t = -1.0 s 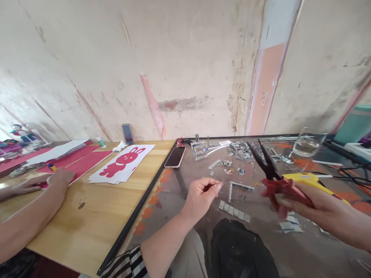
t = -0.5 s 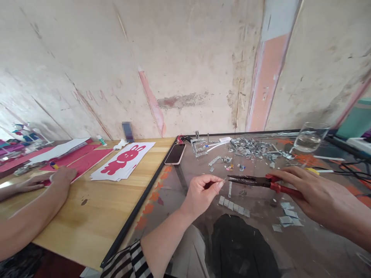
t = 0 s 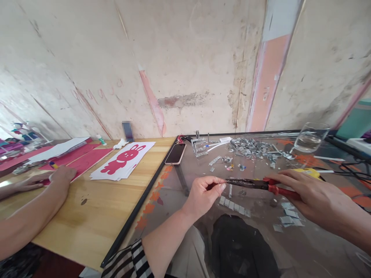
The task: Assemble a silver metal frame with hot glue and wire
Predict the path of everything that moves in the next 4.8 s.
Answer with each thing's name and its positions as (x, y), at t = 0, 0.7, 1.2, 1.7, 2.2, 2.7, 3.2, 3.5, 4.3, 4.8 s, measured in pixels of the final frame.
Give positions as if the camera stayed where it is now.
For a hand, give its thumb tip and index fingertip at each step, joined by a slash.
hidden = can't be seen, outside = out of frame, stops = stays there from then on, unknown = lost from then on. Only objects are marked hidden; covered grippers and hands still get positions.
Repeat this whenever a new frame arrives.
red-handled needle-nose pliers: (267, 185) (266, 188) (267, 193) (267, 193) (267, 193) (273, 189) (280, 184) (285, 181) (281, 188) (280, 190)
small thin silver wire piece: (225, 181) (223, 183) (223, 185) (227, 189) (225, 184) (220, 185) (222, 185) (226, 191) (234, 207) (234, 208)
left hand: (225, 185)/(227, 187) (224, 185)/(225, 189) (224, 186)/(225, 192) (226, 189)/(229, 196) (225, 186)/(226, 189) (221, 180)/(223, 183) (224, 183)/(224, 186) (227, 188)/(227, 191) (235, 205)/(235, 205) (236, 208)/(234, 206)
right hand: (288, 190)/(268, 178) (282, 191)/(267, 182) (277, 196)/(269, 193) unknown

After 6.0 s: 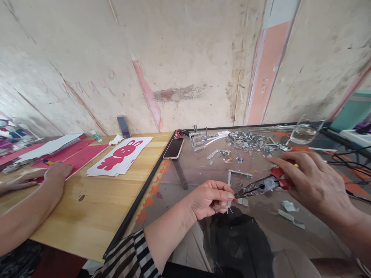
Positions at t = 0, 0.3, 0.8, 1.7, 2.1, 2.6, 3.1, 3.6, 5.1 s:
red-handled needle-nose pliers: (275, 182) (276, 182) (273, 180) (266, 179) (268, 178) (266, 179) (266, 180) (266, 188) (276, 183)
small thin silver wire piece: (232, 201) (232, 202) (232, 195) (226, 183) (226, 184) (226, 182) (226, 182) (225, 177) (230, 204)
left hand: (234, 198)/(233, 196) (234, 199)/(233, 196) (234, 190)/(230, 191) (227, 180)/(225, 186) (229, 181)/(227, 186) (228, 180)/(226, 186) (227, 180)/(225, 187) (225, 181)/(228, 188) (232, 201)/(232, 200)
right hand: (282, 173)/(272, 161) (280, 174)/(270, 161) (281, 175)/(270, 165) (282, 181)/(265, 170) (282, 178)/(267, 167) (280, 180)/(264, 171) (281, 180)/(265, 172) (279, 187)/(267, 187) (286, 174)/(275, 162)

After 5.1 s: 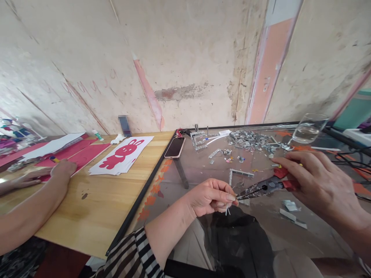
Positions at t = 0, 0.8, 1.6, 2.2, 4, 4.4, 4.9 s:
red-handled needle-nose pliers: (278, 182) (278, 184) (271, 175) (272, 176) (270, 187) (280, 173) (282, 179)
small thin silver wire piece: (232, 203) (234, 207) (227, 179) (228, 183) (228, 179) (227, 186) (234, 197)
left hand: (233, 200)/(234, 199) (236, 204)/(235, 202) (228, 179)/(229, 185) (231, 180)/(231, 185) (225, 183)/(228, 189) (229, 183)/(228, 187) (233, 194)/(234, 197)
right hand: (288, 174)/(277, 162) (282, 176)/(272, 165) (282, 177)/(268, 167) (289, 176)/(272, 165) (291, 188)/(274, 186) (294, 171)/(281, 156) (292, 169)/(285, 154)

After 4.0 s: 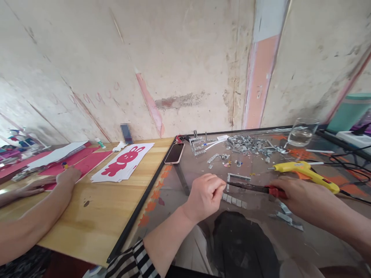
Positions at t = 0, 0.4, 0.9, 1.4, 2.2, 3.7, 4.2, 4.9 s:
red-handled needle-nose pliers: (267, 190) (275, 176) (276, 182) (276, 184) (276, 183) (274, 186) (271, 183) (273, 176)
small thin silver wire piece: (225, 183) (224, 190) (230, 199) (233, 202) (233, 203) (233, 209) (231, 196) (224, 185)
left hand: (222, 186)/(226, 192) (226, 187)/(225, 190) (229, 197)/(230, 199) (230, 203)/(232, 204) (230, 203)/(232, 204) (233, 209)/(235, 208) (234, 193)/(232, 196) (226, 189)/(226, 192)
right hand: (287, 191)/(271, 189) (288, 173)/(275, 159) (284, 172)/(276, 157) (283, 174)/(276, 159) (283, 174)/(275, 162) (279, 177)/(269, 166) (278, 178)/(267, 171) (286, 176)/(271, 161)

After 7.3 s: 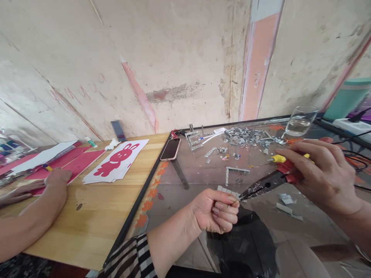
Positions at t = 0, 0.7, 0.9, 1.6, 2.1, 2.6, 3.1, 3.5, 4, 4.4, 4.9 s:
red-handled needle-nose pliers: (281, 178) (281, 179) (281, 178) (268, 175) (272, 171) (272, 174) (272, 173) (270, 174) stops
small thin silver wire piece: (238, 201) (239, 204) (238, 203) (227, 184) (227, 194) (229, 198) (227, 193) stops
left hand: (233, 204)/(232, 206) (234, 206)/(233, 208) (234, 204)/(233, 206) (230, 185)/(226, 193) (231, 190)/(229, 194) (233, 196)/(231, 199) (233, 188)/(228, 193) (233, 187)/(229, 193) (232, 190)/(230, 195) (231, 190)/(229, 194) (231, 187)/(229, 192)
right hand: (285, 163)/(280, 150) (284, 162)/(277, 153) (283, 162)/(275, 155) (287, 171)/(270, 166) (286, 164)/(271, 151) (283, 165)/(270, 152) (281, 165)/(272, 157) (287, 167)/(269, 159) (280, 166)/(268, 158) (285, 168)/(268, 159) (282, 170)/(268, 163)

